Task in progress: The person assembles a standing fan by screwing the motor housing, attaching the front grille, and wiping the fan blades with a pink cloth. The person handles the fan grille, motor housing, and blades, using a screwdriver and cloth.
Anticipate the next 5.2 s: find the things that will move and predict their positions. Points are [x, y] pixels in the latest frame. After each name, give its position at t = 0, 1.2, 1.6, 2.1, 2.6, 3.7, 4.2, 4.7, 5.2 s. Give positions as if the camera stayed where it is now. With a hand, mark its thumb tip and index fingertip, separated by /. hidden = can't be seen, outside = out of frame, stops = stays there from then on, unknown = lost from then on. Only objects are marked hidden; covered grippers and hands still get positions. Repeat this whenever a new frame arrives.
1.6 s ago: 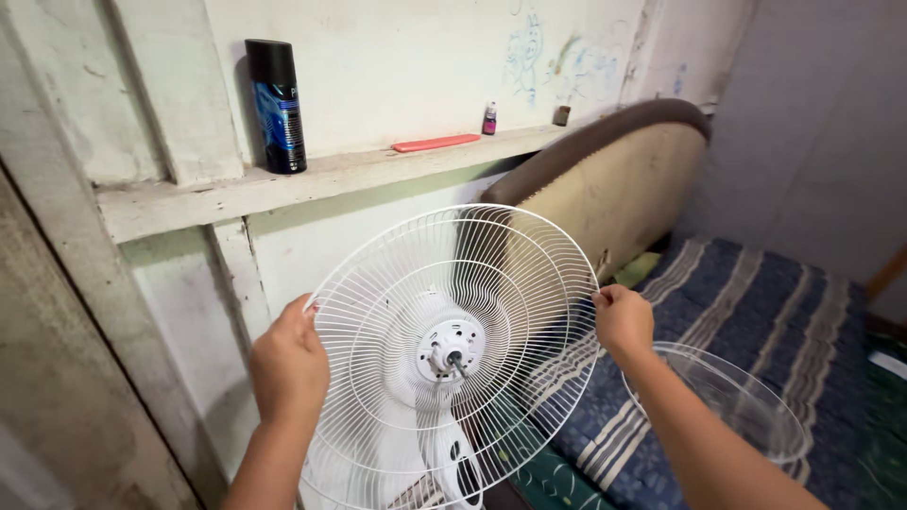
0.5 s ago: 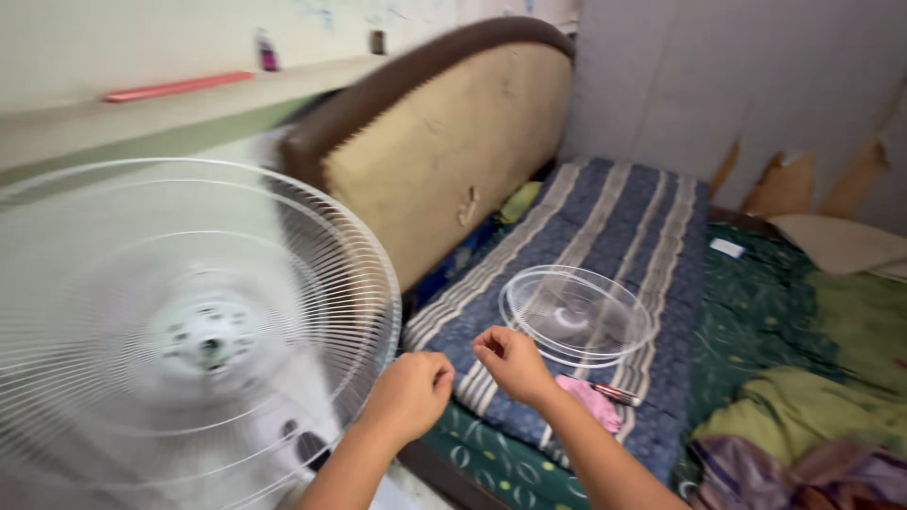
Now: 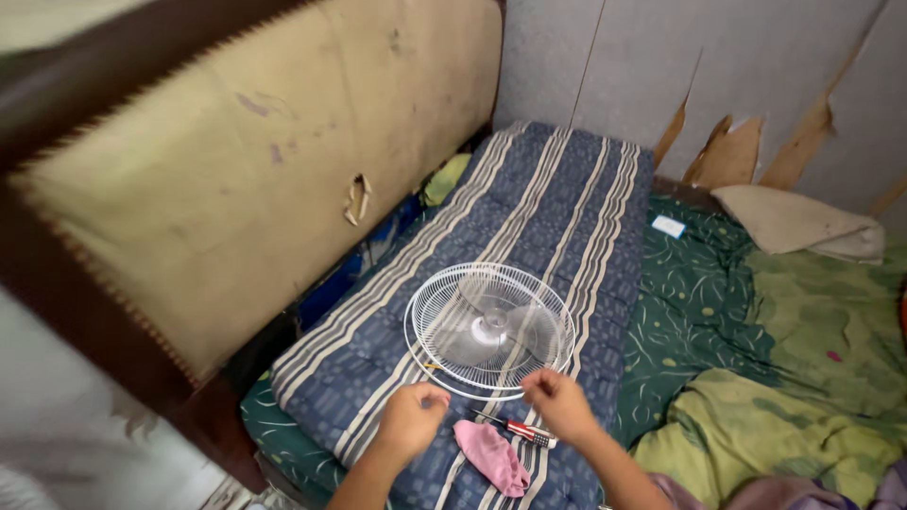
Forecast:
clear three-blade fan propeller: [492, 320] [499, 303] [476, 283] [490, 302] [523, 305] [320, 482] outside outside [286, 461]
pink cloth: [492, 456] [492, 456] [492, 456] [531, 380] [468, 259] [140, 361] outside outside [251, 296]
left hand: [443, 400]/[445, 398] [485, 368]/[482, 383] [436, 340]/[436, 338] [439, 349]/[433, 338] [455, 335]/[443, 298] outside/[191, 419] outside/[89, 488] outside outside
right hand: [527, 389]/[525, 390] [490, 348]/[488, 351] [513, 387]/[512, 394] [517, 367]/[518, 364] [462, 245]/[463, 224] [186, 271]/[206, 270] outside outside [272, 235]/[335, 247]

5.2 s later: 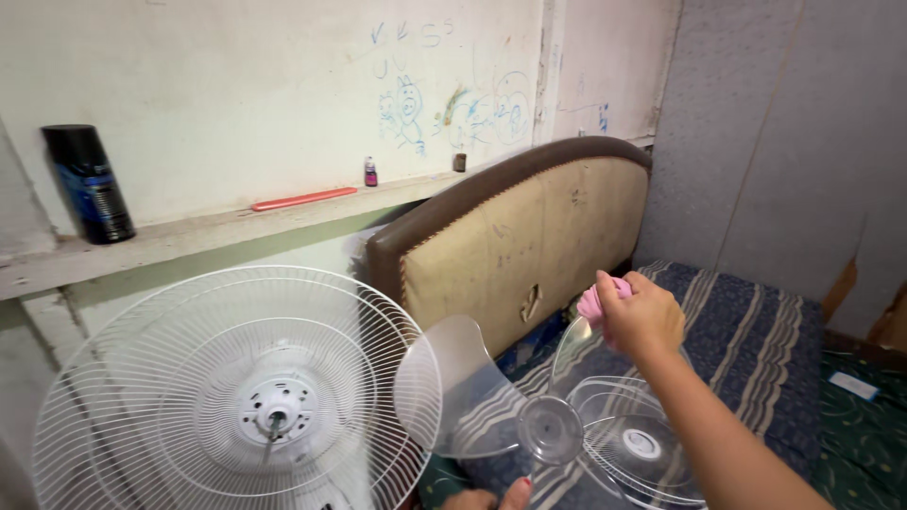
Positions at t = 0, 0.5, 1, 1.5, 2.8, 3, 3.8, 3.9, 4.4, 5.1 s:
clear three-blade fan propeller: [548, 428] [582, 436] [622, 393] [619, 372] [584, 333] [589, 335] [566, 351] [561, 355] [636, 357] [617, 421]
pink cloth: [601, 299] [705, 300] [717, 310] [671, 306] [673, 305] [644, 328] [618, 324] [623, 317] [602, 345] [666, 372]
left hand: [510, 487]/[495, 500] [576, 438]/[581, 414] [617, 393]/[615, 370] [611, 382]/[611, 364] [586, 343]/[581, 320] [587, 344]/[578, 322] [543, 317]/[557, 332] [538, 321]/[544, 337] [616, 354]/[586, 307] [622, 435]/[610, 420]
right hand: [600, 278]/[616, 292] [680, 319]/[685, 301] [695, 334]/[683, 316] [664, 351]/[653, 315] [661, 287]/[641, 290] [620, 307]/[606, 311] [624, 371]/[607, 352] [612, 372]/[598, 345] [590, 376]/[576, 327] [605, 383]/[612, 363]

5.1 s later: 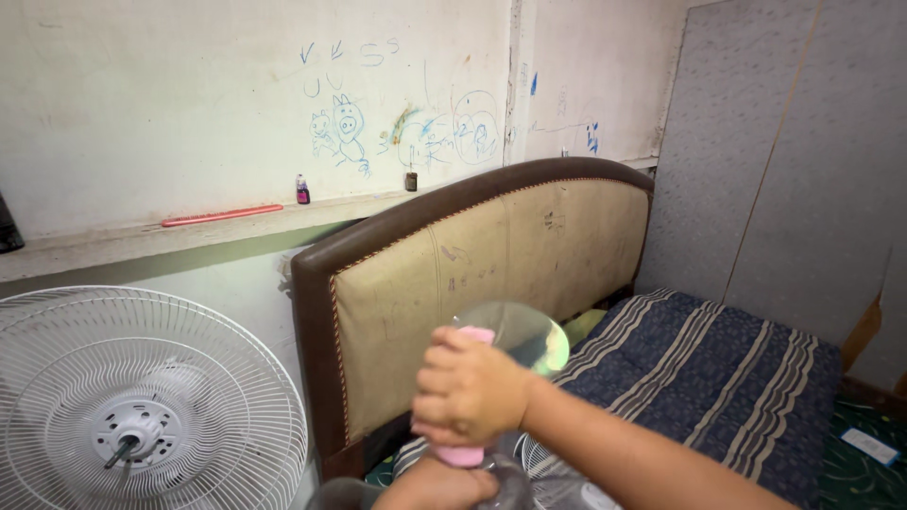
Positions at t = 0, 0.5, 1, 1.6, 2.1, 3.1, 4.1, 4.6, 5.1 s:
clear three-blade fan propeller: [493, 468] [467, 449] [483, 453] [436, 448] [441, 430] [440, 396] [440, 402] [451, 383] [423, 385]
pink cloth: [461, 425] [519, 350] [516, 336] [504, 311] [429, 321] [541, 212] [389, 340] [420, 276] [499, 286]
left hand: [490, 484]/[490, 465] [466, 451]/[466, 431] [485, 454]/[487, 441] [435, 450]/[443, 424] [438, 429]/[434, 418] [440, 392]/[439, 380] [439, 406]/[435, 364] [434, 395]/[434, 372] [424, 387]/[423, 367]
right hand: [424, 429]/[435, 407] [508, 339]/[500, 343] [511, 328]/[505, 321] [504, 319]/[487, 306] [429, 341]/[400, 312] [553, 181]/[582, 172] [416, 346]/[384, 320] [421, 319]/[392, 263] [511, 318]/[483, 284]

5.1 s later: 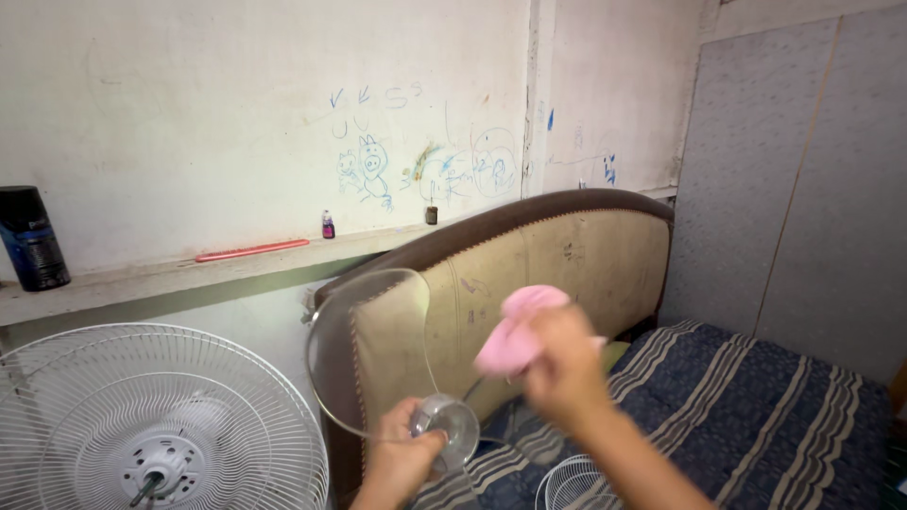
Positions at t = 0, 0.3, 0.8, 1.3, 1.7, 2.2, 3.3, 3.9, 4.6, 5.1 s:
clear three-blade fan propeller: [444, 431] [439, 418] [401, 396] [429, 404] [473, 370] [446, 434] [453, 418] [478, 422] [462, 418] [455, 418]
pink cloth: [520, 330] [558, 338] [508, 466] [488, 468] [551, 381] [551, 374] [484, 379] [543, 401] [614, 351] [650, 346]
left hand: [445, 433]/[444, 411] [438, 423]/[439, 405] [406, 394]/[396, 393] [427, 395]/[425, 389] [465, 435]/[442, 438] [449, 435]/[449, 424] [458, 409]/[462, 416] [472, 400]/[475, 422] [457, 400]/[461, 425] [449, 397]/[455, 413]
right hand: [534, 363]/[504, 329] [555, 366]/[537, 317] [501, 485]/[499, 441] [484, 488]/[478, 468] [563, 387]/[551, 385] [567, 365]/[560, 366] [502, 374]/[494, 318] [532, 384]/[508, 369] [616, 305]/[578, 295] [622, 311]/[596, 302]

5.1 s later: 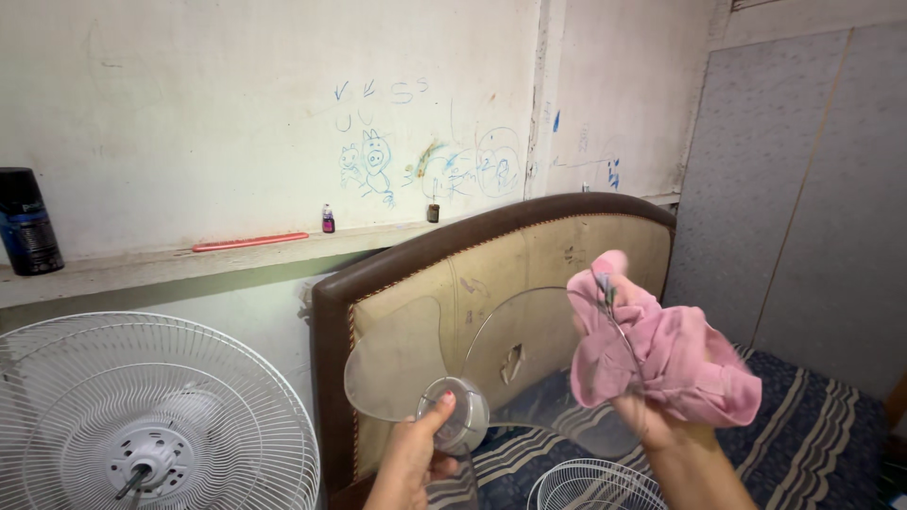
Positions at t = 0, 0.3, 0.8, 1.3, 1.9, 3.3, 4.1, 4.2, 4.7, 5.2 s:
clear three-blade fan propeller: [453, 415] [469, 403] [424, 402] [440, 418] [452, 425] [493, 405] [475, 431] [486, 435] [442, 413] [491, 410]
pink cloth: [655, 351] [562, 402] [654, 330] [606, 437] [594, 378] [667, 400] [670, 337] [652, 342] [592, 397] [503, 412]
left hand: [449, 393]/[454, 410] [463, 386]/[470, 409] [422, 387]/[420, 401] [438, 404]/[440, 418] [451, 407]/[456, 425] [483, 396]/[486, 405] [437, 393]/[465, 412] [445, 395]/[475, 413] [404, 390]/[436, 406] [479, 409]/[502, 413]
right hand: [628, 314]/[602, 304] [551, 373]/[535, 358] [630, 349]/[620, 342] [624, 414]/[605, 391] [611, 352]/[580, 320] [688, 368]/[680, 358] [666, 345]/[688, 318] [644, 356]/[660, 329] [596, 419]/[584, 403] [523, 451]/[512, 416]

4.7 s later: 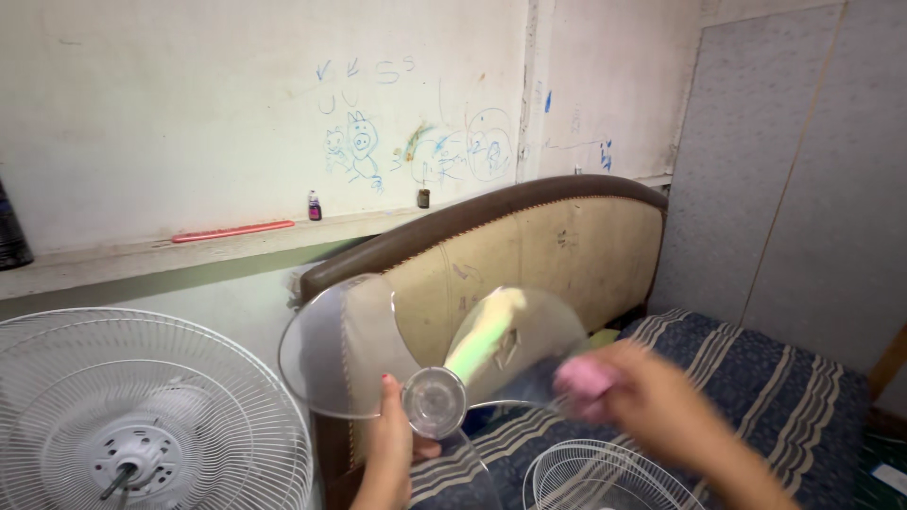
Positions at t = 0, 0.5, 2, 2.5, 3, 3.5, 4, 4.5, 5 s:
clear three-blade fan propeller: [434, 401] [484, 396] [477, 450] [474, 453] [475, 452] [472, 452] [481, 457] [488, 449] [501, 446]
pink cloth: [585, 382] [495, 400] [545, 415] [504, 454] [503, 475] [516, 452] [518, 470] [521, 480] [524, 490]
left hand: [395, 379]/[428, 394] [472, 396]/[495, 399] [447, 413]/[474, 417] [457, 421]/[478, 431] [460, 429]/[469, 423] [454, 418]/[467, 418] [463, 425]/[466, 422] [469, 432]/[474, 417] [484, 426]/[484, 411]
right hand: [589, 404]/[577, 388] [515, 438]/[504, 404] [541, 430]/[551, 404] [510, 486]/[490, 451] [494, 475]/[486, 464] [497, 474]/[502, 463] [514, 473]/[510, 462] unknown

